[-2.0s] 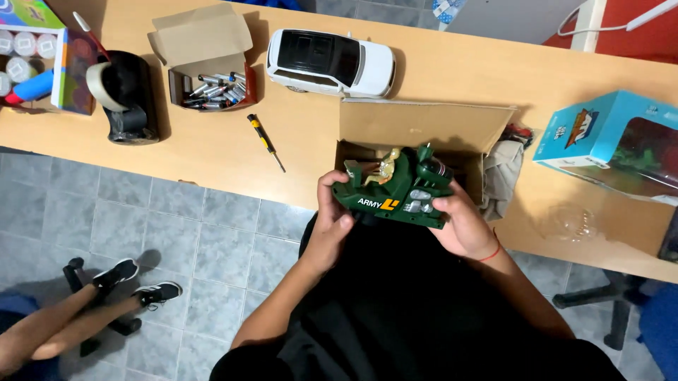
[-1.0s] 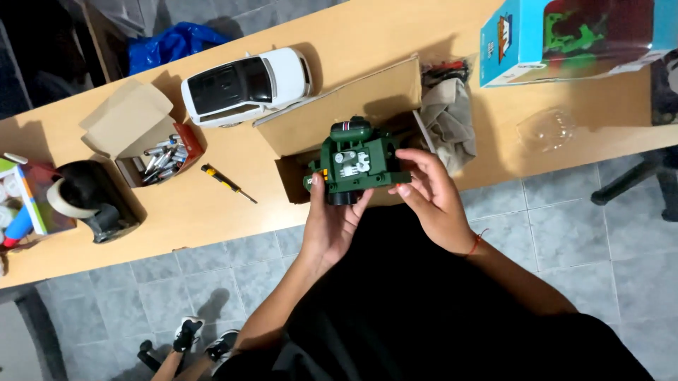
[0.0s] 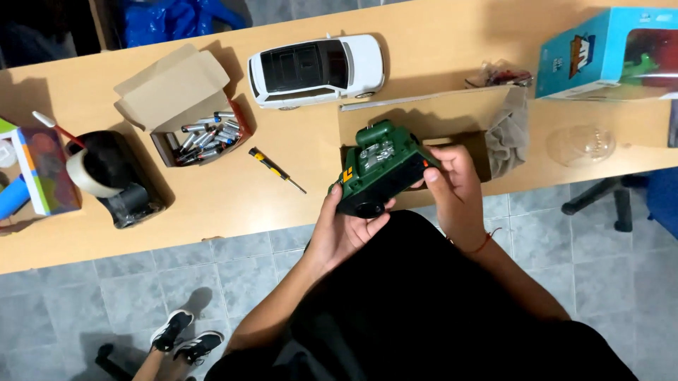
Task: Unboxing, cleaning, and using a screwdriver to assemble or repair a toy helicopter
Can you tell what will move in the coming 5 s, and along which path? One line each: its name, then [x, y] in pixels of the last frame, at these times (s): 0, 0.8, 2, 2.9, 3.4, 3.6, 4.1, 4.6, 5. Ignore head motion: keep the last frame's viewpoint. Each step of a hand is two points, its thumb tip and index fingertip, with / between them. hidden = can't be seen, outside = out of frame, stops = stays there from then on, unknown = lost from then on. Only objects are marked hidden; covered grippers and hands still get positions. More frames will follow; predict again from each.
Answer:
green army toy helicopter body: [381, 167] [417, 174] [456, 187] [496, 203] [440, 211] [457, 212] [448, 220] [467, 228] [472, 228]
left hand: [334, 183]/[372, 181] [396, 220]/[379, 191] [452, 232]/[417, 212] [484, 245]/[435, 234] [464, 254]/[447, 223] [445, 257]/[446, 218] [466, 259]/[413, 226] [481, 254]/[419, 237] [471, 263]/[432, 238]
right hand: [431, 171]/[429, 155] [476, 165]/[464, 135] [506, 166]/[488, 140] [574, 159]/[533, 153] [532, 206]/[529, 161] [518, 218]/[519, 198] [527, 224]/[532, 195] [594, 242]/[565, 209] [555, 233]/[537, 210]

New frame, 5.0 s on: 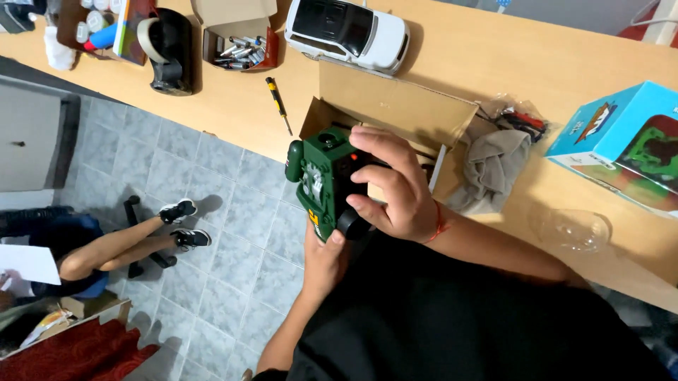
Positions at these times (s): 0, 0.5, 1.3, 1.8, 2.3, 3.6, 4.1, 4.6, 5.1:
green army toy helicopter body: [328, 183] [339, 184] [282, 175] [219, 125] [196, 136] [181, 127] [164, 128] [174, 147] [208, 185]
black battery cover: [358, 182] [363, 187] [273, 139] [213, 107] [299, 110] hidden hidden hidden [299, 109]
silver AA battery: hidden hidden hidden hidden hidden [86, 97] [99, 108] [115, 133] [159, 179]
left hand: [333, 228]/[324, 197] [346, 235]/[345, 202] [316, 205]/[308, 204] [230, 147]/[236, 147] [202, 162]/[204, 143] [177, 165]/[194, 132] [161, 161]/[180, 130] [176, 178]/[190, 144] [217, 220]/[227, 188]
right hand: [350, 196]/[354, 174] [357, 194]/[367, 168] [280, 141]/[287, 132] [186, 101]/[208, 98] [278, 95]/[277, 89] [90, 95]/[85, 82] [106, 104]/[92, 92] [117, 125]/[115, 117] [159, 171]/[152, 163]

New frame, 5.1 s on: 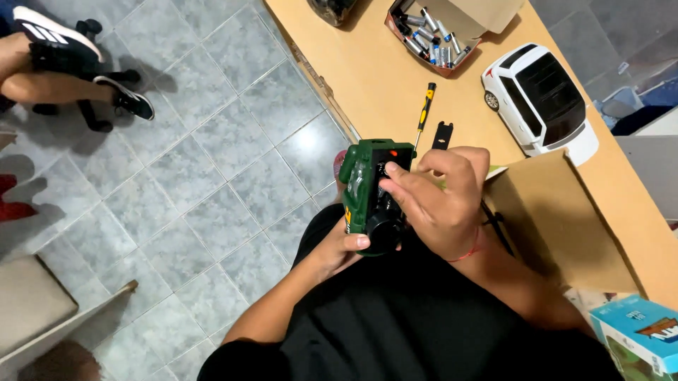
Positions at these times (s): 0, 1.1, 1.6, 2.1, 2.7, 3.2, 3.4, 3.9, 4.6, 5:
green army toy helicopter body: [373, 194] [391, 252] [388, 249] [387, 237] [385, 234] [382, 238] [380, 236] [360, 210] [261, 101] [273, 42]
silver AA battery: [381, 188] [415, 268] [411, 262] [424, 282] [429, 267] [393, 232] [382, 222] [359, 200] [261, 88] [278, 26]
left hand: [375, 245]/[388, 208] [409, 309]/[406, 260] [406, 304]/[403, 258] [402, 293]/[392, 243] [402, 289]/[390, 241] [404, 296]/[393, 251] [399, 291]/[392, 251] [358, 249]/[381, 216] [255, 128]/[291, 111] [265, 69]/[293, 59]
right hand: [386, 179]/[389, 167] [413, 266]/[413, 253] [412, 264]/[413, 250] [426, 274]/[423, 259] [427, 267]/[428, 254] [437, 282]/[423, 254] [437, 276]/[420, 250] [413, 199]/[411, 186] [401, 26]/[405, 8] outside

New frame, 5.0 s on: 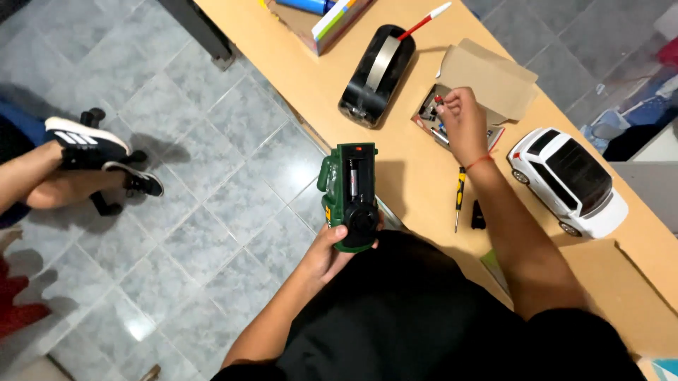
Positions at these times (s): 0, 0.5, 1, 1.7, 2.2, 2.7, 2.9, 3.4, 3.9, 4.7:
green army toy helicopter body: [351, 196] [372, 178] [375, 184] [376, 185] [374, 183] [371, 181] [368, 179] [365, 175] [371, 181] [369, 178]
red and black AA battery: [440, 103] [401, 161] [400, 164] [401, 176] [401, 169] [403, 164] [404, 162] [407, 156] [419, 171] [414, 168]
left hand: [350, 225]/[368, 206] [370, 219]/[375, 183] [378, 228]/[376, 182] [378, 228]/[379, 188] [379, 229]/[378, 188] [391, 227]/[369, 180] [394, 225]/[366, 178] [388, 224]/[367, 178] stops
right hand: [438, 112]/[446, 99] [392, 164]/[404, 148] [394, 165]/[400, 152] [405, 181]/[402, 161] [403, 185]/[400, 173] [408, 170]/[424, 166] [411, 168]/[425, 164] [404, 164]/[412, 152] [411, 168]/[426, 164] [414, 166]/[419, 164]

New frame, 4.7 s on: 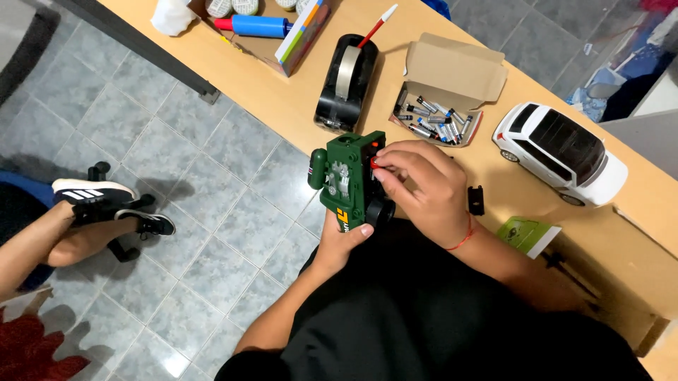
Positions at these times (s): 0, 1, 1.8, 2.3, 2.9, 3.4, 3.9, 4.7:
green army toy helicopter body: [350, 182] [355, 182] [324, 176] [331, 183] [341, 189] [341, 195] [348, 199] [350, 199]
silver AA battery: hidden hidden [323, 162] [333, 168] [345, 175] hidden hidden hidden
red and black AA battery: [375, 167] [379, 164] [330, 153] [340, 160] [353, 165] [356, 169] [363, 173] [367, 173]
silver AA battery with black end: hidden hidden hidden hidden [376, 163] [344, 199] [350, 194] [357, 195]
left hand: [371, 226]/[349, 183] [367, 227]/[356, 189] [326, 207]/[344, 180] [334, 211]/[347, 189] [344, 219]/[356, 198] [352, 230]/[355, 203] [363, 239]/[361, 208] [365, 238]/[363, 209]
right hand: [375, 166]/[378, 163] [382, 158]/[390, 161] [430, 108]/[427, 99] [421, 109]/[415, 95] [380, 165]/[401, 165] [357, 219]/[353, 217] [359, 215]/[354, 209] [360, 220]/[363, 216]

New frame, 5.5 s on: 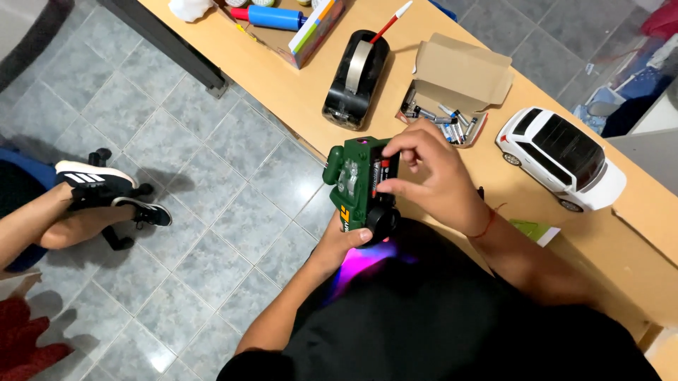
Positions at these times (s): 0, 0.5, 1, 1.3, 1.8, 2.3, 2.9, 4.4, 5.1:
green army toy helicopter body: [362, 190] [416, 189] [514, 225] [561, 258] [592, 278] [592, 286] [593, 289] [582, 309] [590, 306]
left hand: [379, 232]/[372, 193] [395, 234]/[383, 147] [489, 266]/[470, 155] [512, 269]/[494, 187] [505, 260]/[518, 242] [523, 275]/[535, 252] [526, 273]/[543, 255] [527, 304]/[528, 255] [542, 320]/[530, 251]
right hand: [379, 183]/[388, 148] [451, 224]/[454, 160] [508, 259]/[534, 220] [560, 292]/[600, 254] [595, 314]/[635, 283] [618, 327]/[649, 309] [625, 332]/[654, 309] [602, 341]/[613, 297] [608, 347]/[622, 296]

